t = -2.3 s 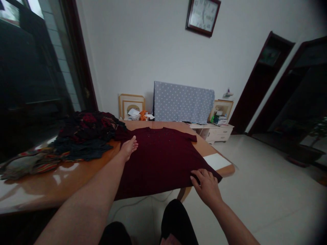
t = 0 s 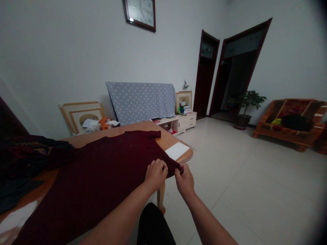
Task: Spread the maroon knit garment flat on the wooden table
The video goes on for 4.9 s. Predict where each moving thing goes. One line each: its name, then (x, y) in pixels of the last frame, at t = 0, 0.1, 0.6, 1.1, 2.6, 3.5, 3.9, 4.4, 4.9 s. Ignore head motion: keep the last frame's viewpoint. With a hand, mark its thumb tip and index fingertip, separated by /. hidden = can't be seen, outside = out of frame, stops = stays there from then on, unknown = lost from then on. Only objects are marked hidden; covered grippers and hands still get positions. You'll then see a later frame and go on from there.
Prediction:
maroon knit short-sleeved top: (105, 174) (104, 173) (106, 175) (109, 172) (110, 178) (111, 178) stops
left hand: (165, 169)/(166, 170) (164, 167)/(165, 169) (163, 167)/(163, 169) (146, 172)/(147, 172) outside outside (21, 219)/(26, 212) (53, 206)/(49, 197) (57, 200)/(52, 193)
right hand: (178, 170)/(178, 168) (177, 170)/(177, 167) (182, 166)/(181, 163) (181, 163)/(180, 165) (162, 159)/(164, 158) (157, 161)/(159, 158) stops

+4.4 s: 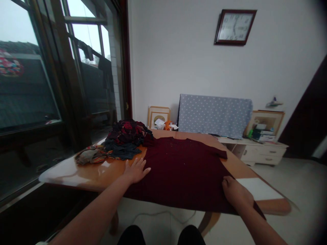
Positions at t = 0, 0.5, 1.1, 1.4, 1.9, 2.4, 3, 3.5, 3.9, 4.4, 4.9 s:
maroon knit short-sleeved top: (181, 170) (182, 171) (182, 170) (183, 169) (178, 168) (172, 163) (166, 160) (164, 161) (164, 164) (165, 162) (167, 165)
left hand: (150, 168)/(146, 161) (151, 166)/(147, 159) (157, 160)/(153, 154) (161, 158)/(158, 152) (156, 151)/(156, 153) (153, 150)/(153, 150) stops
right hand: (225, 181)/(225, 180) (226, 181)/(225, 182) (225, 180)/(225, 180) (226, 180)/(225, 179) (224, 182)/(224, 181) (208, 166)/(209, 168) (158, 139)/(158, 141) (149, 137)/(150, 136) (150, 134)/(151, 135) (164, 136)/(165, 136) (162, 142)/(163, 144)

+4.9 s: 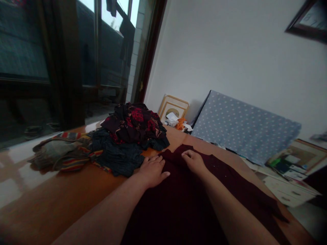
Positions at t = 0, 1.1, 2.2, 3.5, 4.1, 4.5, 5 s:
maroon knit short-sleeved top: (188, 204) (188, 208) (186, 210) (184, 211) (184, 206) (184, 203) (185, 202)
left hand: (170, 173)/(167, 162) (155, 158)/(160, 156) (160, 164)/(160, 162) (159, 164)/(164, 152) (163, 161)/(163, 159) (164, 167)/(165, 162) (164, 167)/(164, 162)
right hand: (183, 155)/(182, 157) (175, 168)/(177, 172) (170, 157)/(169, 165) (171, 151)/(169, 152) (187, 151)/(185, 151) (181, 150)/(180, 145) (185, 147)/(185, 150)

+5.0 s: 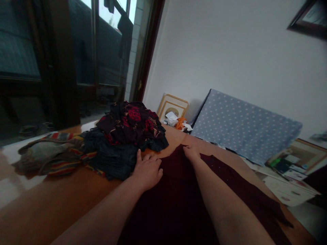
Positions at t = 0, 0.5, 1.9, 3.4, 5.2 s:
maroon knit short-sleeved top: (185, 206) (185, 204) (183, 217) (207, 238) (222, 219)
left hand: (163, 169)/(162, 164) (165, 172)/(162, 165) (162, 171)/(162, 168) (167, 172)/(167, 165) (212, 203)/(207, 195)

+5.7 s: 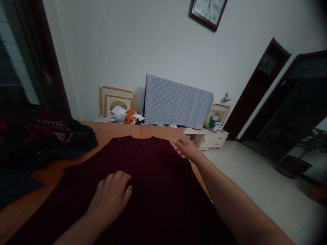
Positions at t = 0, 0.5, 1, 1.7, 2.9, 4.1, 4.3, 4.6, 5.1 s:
maroon knit short-sleeved top: (139, 199) (140, 200) (139, 201) (139, 201) (137, 199) (136, 206) (136, 206) stops
right hand: (176, 143)/(176, 146) (189, 159)/(187, 158) (193, 164)/(191, 162) (185, 164)/(185, 165) (166, 146)/(166, 149) (190, 157)/(190, 159) (191, 159)/(191, 161) unknown

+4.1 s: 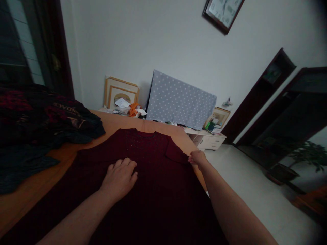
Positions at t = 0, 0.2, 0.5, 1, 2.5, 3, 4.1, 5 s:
maroon knit short-sleeved top: (139, 191) (139, 190) (139, 189) (139, 189) (134, 191) (131, 199) (129, 209) (138, 207)
left hand: (136, 172)/(136, 169) (136, 172)/(136, 169) (136, 173)/(136, 169) (136, 173)/(136, 169) (132, 174)/(132, 170) (127, 170)/(128, 170) (60, 205)/(73, 191) (55, 228)/(64, 195)

